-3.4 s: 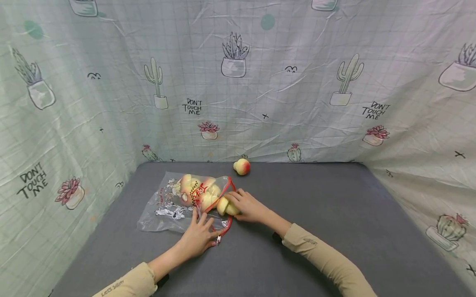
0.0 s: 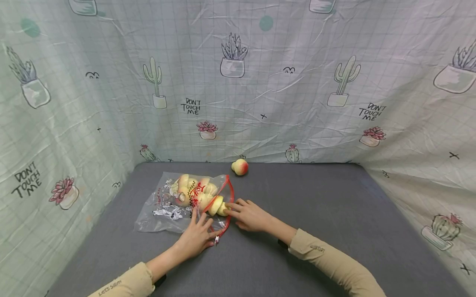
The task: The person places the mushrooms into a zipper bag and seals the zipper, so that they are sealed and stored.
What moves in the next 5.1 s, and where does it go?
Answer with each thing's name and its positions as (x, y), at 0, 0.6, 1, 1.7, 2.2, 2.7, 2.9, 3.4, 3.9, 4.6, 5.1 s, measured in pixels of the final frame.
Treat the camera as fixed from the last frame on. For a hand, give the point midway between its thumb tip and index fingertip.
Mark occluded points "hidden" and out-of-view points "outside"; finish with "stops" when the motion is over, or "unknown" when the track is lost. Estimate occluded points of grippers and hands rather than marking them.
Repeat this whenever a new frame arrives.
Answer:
yellow and red toy mushroom: (218, 206) (216, 205) (213, 204) (210, 202) (208, 202) (208, 201) stops
left hand: (218, 239) (216, 239) (217, 239) (217, 239) (218, 239) (219, 238) (218, 235) (212, 224) (214, 227) stops
right hand: (228, 218) (225, 217) (222, 216) (218, 215) (216, 215) (217, 216) (217, 215) (214, 212) (214, 212) (219, 211) (225, 208)

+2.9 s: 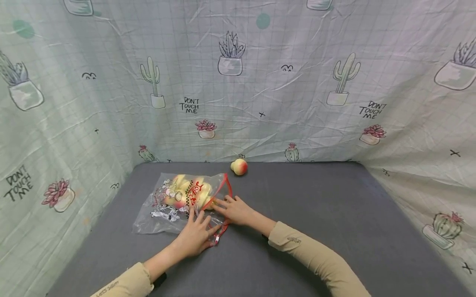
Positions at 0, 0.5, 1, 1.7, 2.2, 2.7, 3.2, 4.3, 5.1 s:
left hand: (216, 236) (211, 225) (212, 228) stops
right hand: (215, 216) (212, 213) (213, 213) (218, 212) (224, 209) (233, 200) (238, 190) (237, 168) (233, 168)

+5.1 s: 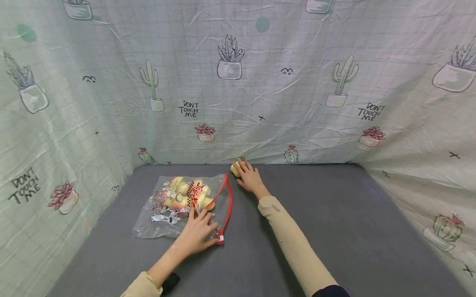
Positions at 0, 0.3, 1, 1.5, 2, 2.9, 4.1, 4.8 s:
yellow and red toy mushroom: (238, 169) (238, 169) (243, 176) (246, 177) (248, 179) (247, 184) (240, 198) (231, 202)
right hand: (233, 171) (233, 173) (240, 178) (242, 179) (242, 182) (238, 188) (234, 199) (229, 205)

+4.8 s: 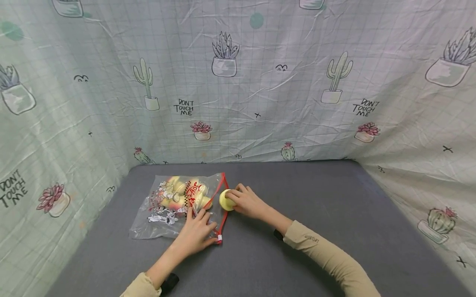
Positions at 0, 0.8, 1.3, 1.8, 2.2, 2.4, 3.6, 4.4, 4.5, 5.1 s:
yellow and red toy mushroom: (228, 200) (219, 207) (219, 210) (222, 209) (222, 210) (222, 210) (219, 208) (216, 207) stops
right hand: (227, 203) (220, 207) (220, 210) (226, 211) (227, 211) (228, 211) (222, 212) (219, 211) stops

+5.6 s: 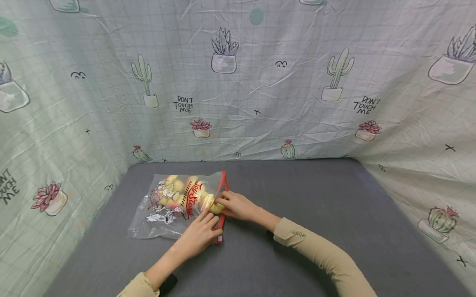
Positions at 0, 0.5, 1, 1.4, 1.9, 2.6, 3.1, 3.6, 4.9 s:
yellow and red toy mushroom: (213, 204) (213, 204) (212, 204) (211, 204) (207, 204) (203, 202) (201, 202) stops

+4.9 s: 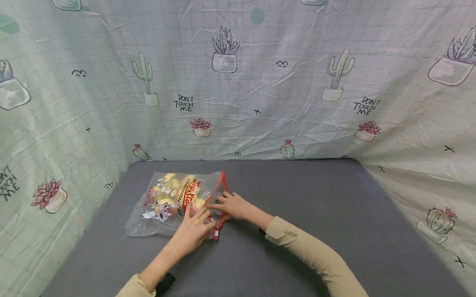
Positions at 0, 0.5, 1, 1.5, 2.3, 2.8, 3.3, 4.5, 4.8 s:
left hand: (212, 228) (213, 231) (211, 234) (209, 237) (204, 246) (201, 246) (203, 243) (207, 234) (206, 234)
right hand: (211, 215) (216, 215) (223, 217) (221, 220) (217, 241) (212, 243) (211, 241) (211, 229) (209, 231)

